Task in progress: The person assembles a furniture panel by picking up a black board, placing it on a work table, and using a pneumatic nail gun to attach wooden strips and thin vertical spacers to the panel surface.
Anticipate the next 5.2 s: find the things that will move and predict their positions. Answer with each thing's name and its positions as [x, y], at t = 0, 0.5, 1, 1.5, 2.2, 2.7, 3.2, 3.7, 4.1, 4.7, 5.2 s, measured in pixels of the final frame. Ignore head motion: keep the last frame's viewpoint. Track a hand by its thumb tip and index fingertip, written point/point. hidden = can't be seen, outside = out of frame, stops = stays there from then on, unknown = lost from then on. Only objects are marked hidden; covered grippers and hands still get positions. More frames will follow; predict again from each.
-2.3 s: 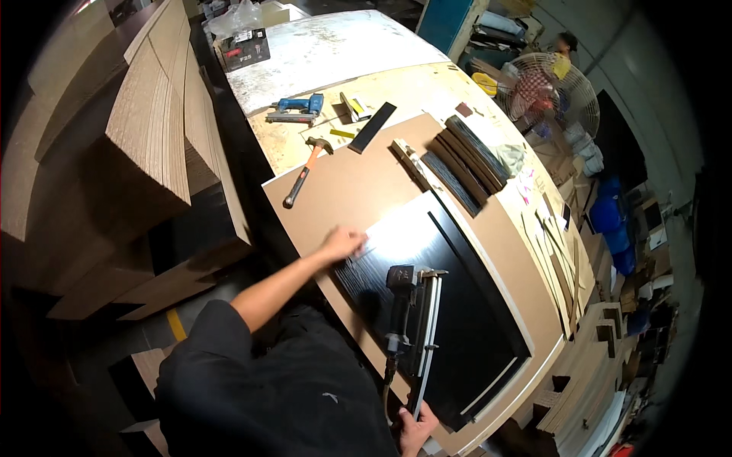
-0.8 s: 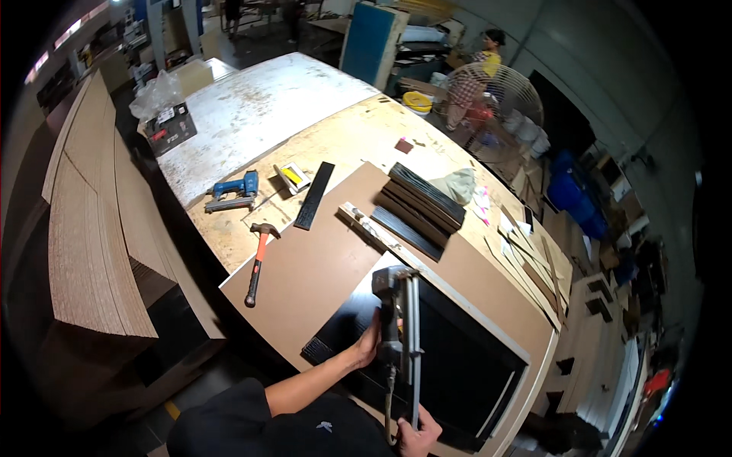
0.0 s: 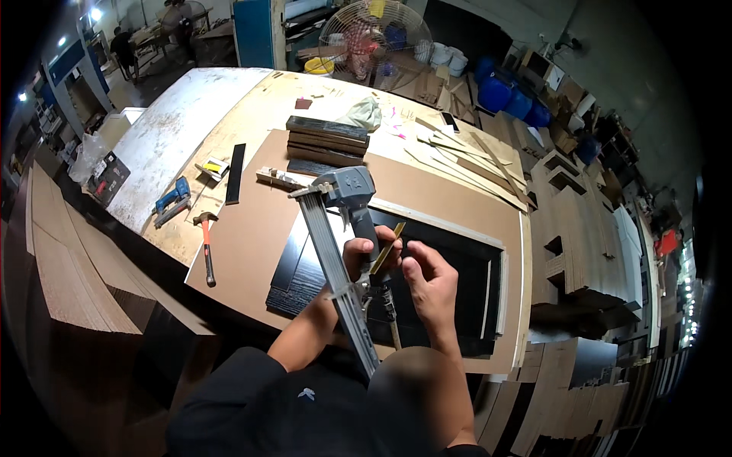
grey pneumatic nail gun: [349, 228] [376, 229] [376, 229] [386, 232] [385, 237] stops
yellow strip of nails: [388, 248] [420, 252] [378, 267] [339, 262] [355, 265] [348, 265] [352, 266] [360, 268] [357, 262] [363, 267] [356, 264]
left hand: [368, 242]/[390, 236] [405, 255]/[410, 251] [410, 238]/[417, 239] [422, 243]/[423, 244] [420, 248]/[423, 251] [421, 249]/[423, 252] [420, 251]/[422, 256] [420, 251]/[423, 255] [419, 249]/[423, 254] [418, 248]/[422, 255] [412, 246]/[422, 256]
right hand: [402, 258]/[410, 247] [424, 251]/[426, 242] [391, 281]/[395, 275] [342, 281]/[348, 273] [363, 287]/[368, 277] [351, 300]/[359, 283] [355, 284]/[367, 273] [373, 285]/[376, 278] [362, 293]/[366, 282] [376, 287]/[381, 272] [368, 278]/[371, 271]

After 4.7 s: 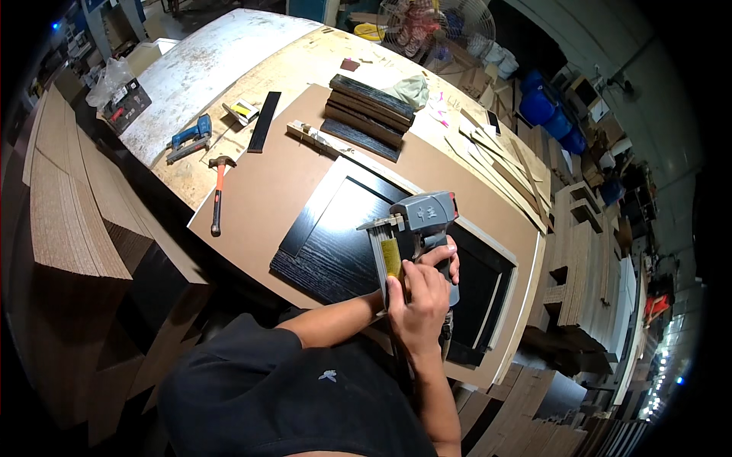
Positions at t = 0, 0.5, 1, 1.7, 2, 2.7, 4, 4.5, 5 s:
grey pneumatic nail gun: [420, 234] [419, 233] [416, 231] [406, 229] [428, 244] [443, 327] [506, 347] stops
yellow strip of nails: [391, 257] [385, 251] [376, 248] [368, 227] hidden hidden hidden hidden hidden
long black wooden strip: [323, 296] [323, 296] [323, 296] [323, 296] [323, 296] [323, 296] [351, 326] [398, 326] [398, 326]
left hand: [451, 250]/[452, 257] [446, 247]/[451, 259] [438, 248]/[444, 262] [427, 206]/[436, 220] [454, 249]/[456, 260] [443, 331]/[437, 324] [258, 257]/[246, 251] [254, 255]/[250, 256] [255, 251]/[251, 254]
right hand: [399, 280]/[409, 266] [394, 270]/[398, 263] [371, 291]/[379, 266] [441, 367]/[449, 309] [384, 318]/[414, 285] [407, 368]/[451, 350] [492, 355]/[507, 348] [461, 360]/[468, 358] [460, 357]/[465, 357]

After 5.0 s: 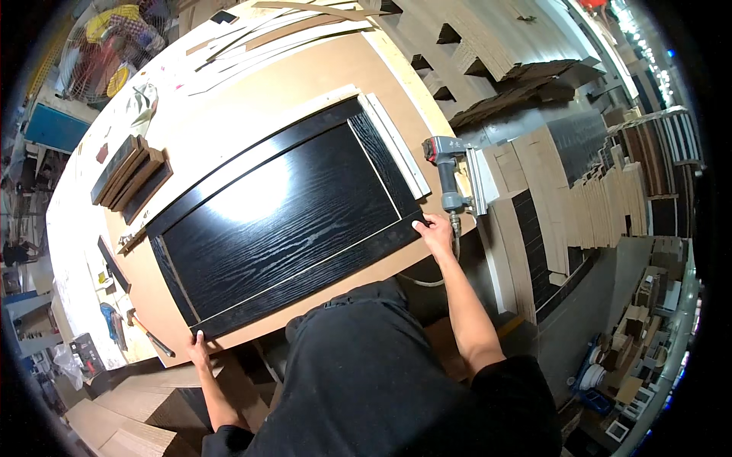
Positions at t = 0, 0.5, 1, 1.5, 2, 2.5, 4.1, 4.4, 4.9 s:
grey pneumatic nail gun: [451, 171] [451, 171] [451, 171] [451, 171] [451, 171] [451, 171] [468, 220] [447, 231] [447, 230]
long black wooden strip: [307, 282] [304, 281] [306, 283] [309, 283] [310, 283] [309, 285] [322, 301] stops
left hand: [200, 331]/[203, 334] [199, 331]/[201, 333] [199, 331]/[200, 334] [200, 330]/[201, 333] [201, 331]/[200, 336] [201, 330]/[199, 332] [381, 262]/[387, 242] stops
right hand: [415, 224]/[423, 216] [412, 224]/[422, 215] [415, 224]/[425, 217] [416, 224]/[423, 217] [416, 222]/[425, 217] [415, 226]/[421, 219] [466, 229]/[466, 222] [447, 244]/[450, 241] [447, 243]/[447, 242]

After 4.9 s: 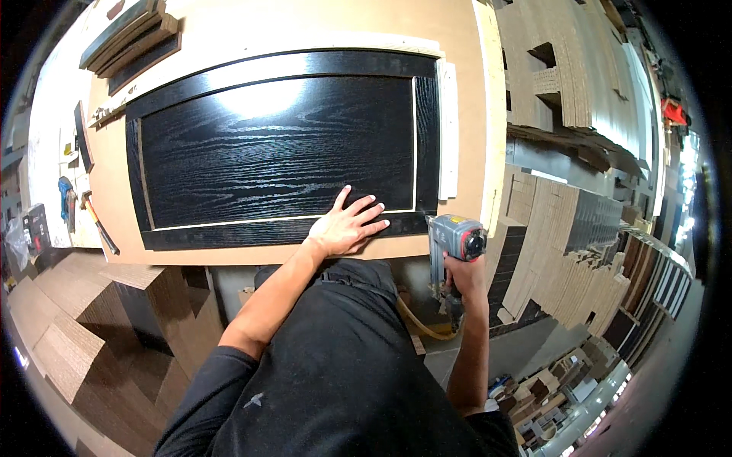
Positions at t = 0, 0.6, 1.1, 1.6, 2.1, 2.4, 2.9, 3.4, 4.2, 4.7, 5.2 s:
grey pneumatic nail gun: [454, 247] [444, 250] [403, 242] [400, 241] [348, 243] [350, 243] [304, 243] [294, 246] [240, 246] [209, 242] [171, 239]
long black wooden strip: [286, 233] [280, 230] [250, 232] [246, 233] [270, 233] [272, 233] [241, 233] [235, 233] [217, 236] [193, 239] [186, 251]
left hand: [372, 239]/[387, 223] [370, 238]/[385, 214] [310, 240]/[309, 209] [301, 241]/[299, 208] [268, 244]/[263, 215] [270, 243]/[265, 214] [224, 246]/[217, 217] [215, 246]/[206, 217] [201, 249]/[192, 223] [173, 248]/[157, 229] [172, 245]/[165, 233]
right hand: [446, 257]/[447, 255] [437, 263]/[436, 260] [399, 264]/[401, 258] [391, 266]/[399, 253] [336, 269]/[351, 256] [339, 270]/[352, 257] [295, 271]/[307, 254] [285, 275]/[296, 264] [231, 268]/[242, 254] [206, 266]/[212, 257] [168, 261]/[173, 250]

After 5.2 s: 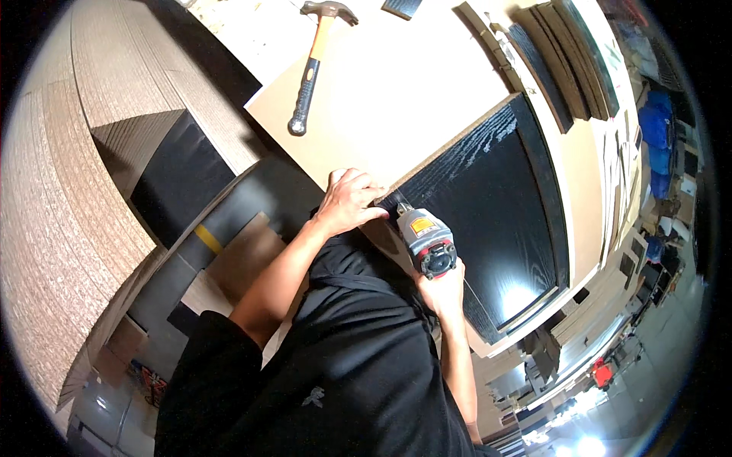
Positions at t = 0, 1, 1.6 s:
grey pneumatic nail gun: [427, 241] [439, 255] [499, 352]
long black wooden strip: [412, 254] [417, 246] [429, 263]
left hand: [384, 215]/[382, 191] [383, 210]/[381, 184] [359, 161]/[350, 160]
right hand: [416, 264]/[421, 254] [432, 276]/[442, 263] [489, 352]/[491, 354]

